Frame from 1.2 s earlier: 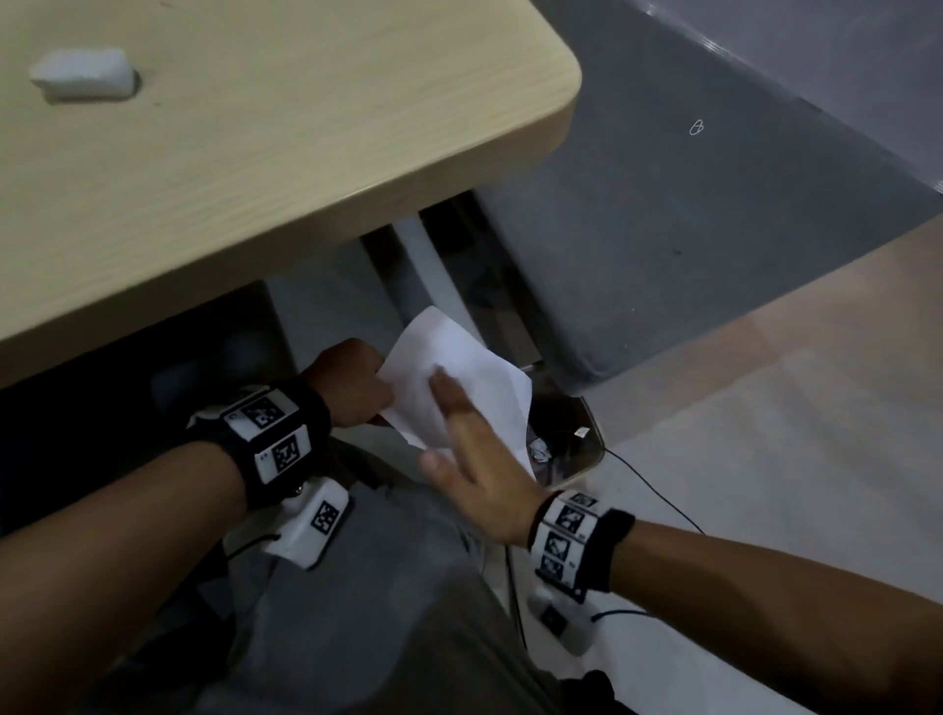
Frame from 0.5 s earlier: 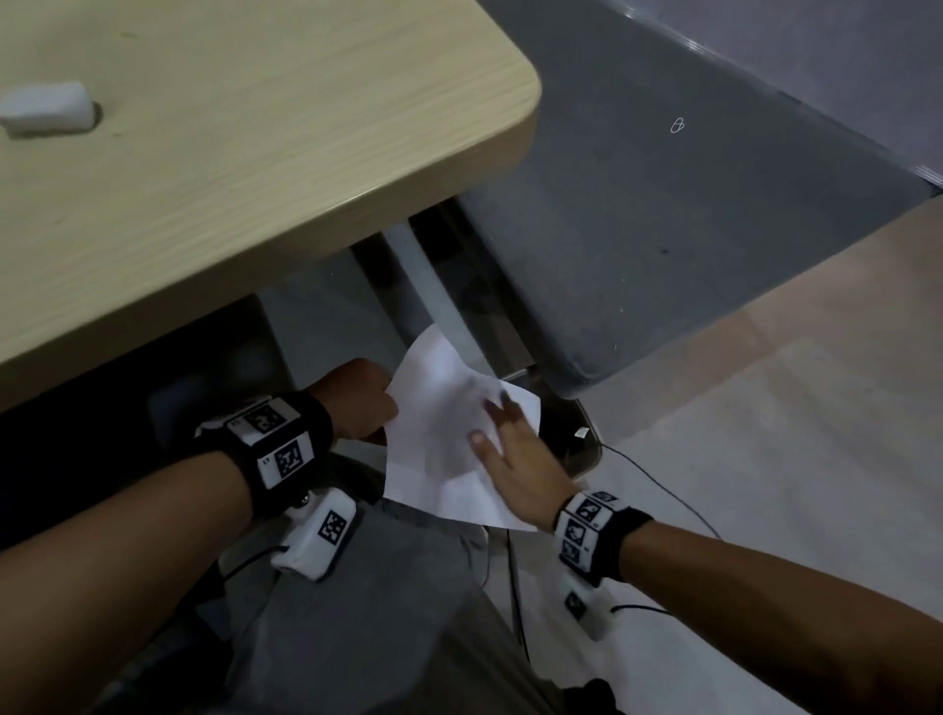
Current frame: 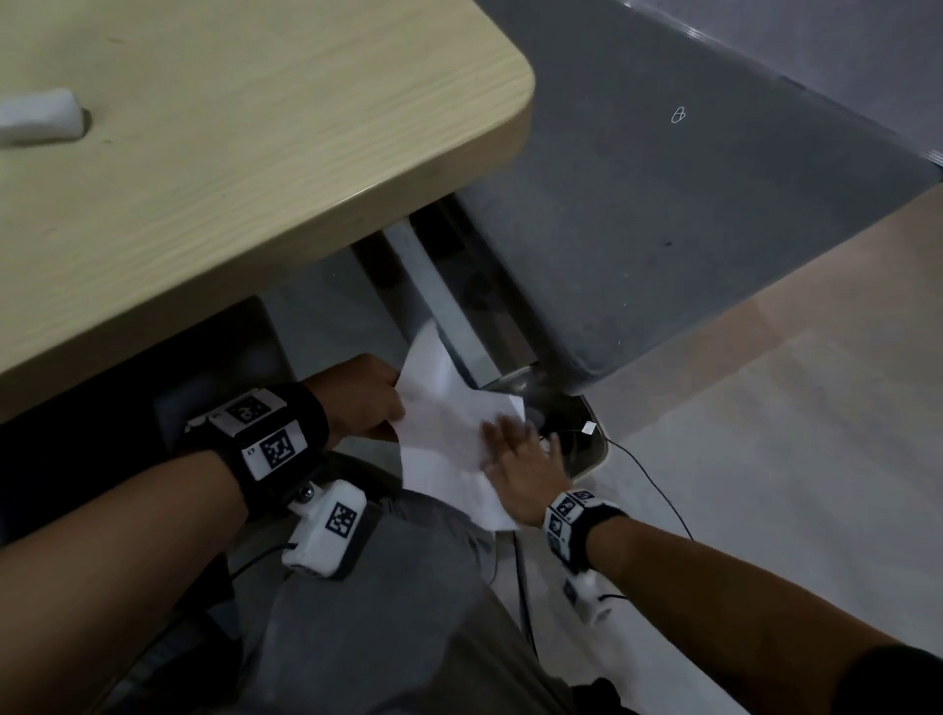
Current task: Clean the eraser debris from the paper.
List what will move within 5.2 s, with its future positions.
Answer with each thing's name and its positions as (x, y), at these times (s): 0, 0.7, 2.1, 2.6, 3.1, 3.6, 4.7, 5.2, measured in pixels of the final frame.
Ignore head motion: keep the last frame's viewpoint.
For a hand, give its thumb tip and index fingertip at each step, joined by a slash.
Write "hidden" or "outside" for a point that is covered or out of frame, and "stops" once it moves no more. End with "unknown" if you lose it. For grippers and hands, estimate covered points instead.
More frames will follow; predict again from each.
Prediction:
white sheet of paper: (457, 435) (457, 440) (438, 429) (456, 434) (457, 365) (440, 393) outside outside
left hand: (391, 419)/(409, 413) (395, 416)/(406, 415) (370, 394)/(389, 398) (360, 368)/(373, 380) (395, 378)/(379, 347) (348, 417)/(345, 403) outside outside
right hand: (488, 460)/(489, 421) (467, 453)/(473, 412) (488, 395)/(486, 340) (488, 367)/(487, 372) (529, 316)/(514, 304) (526, 358)/(503, 331) outside outside

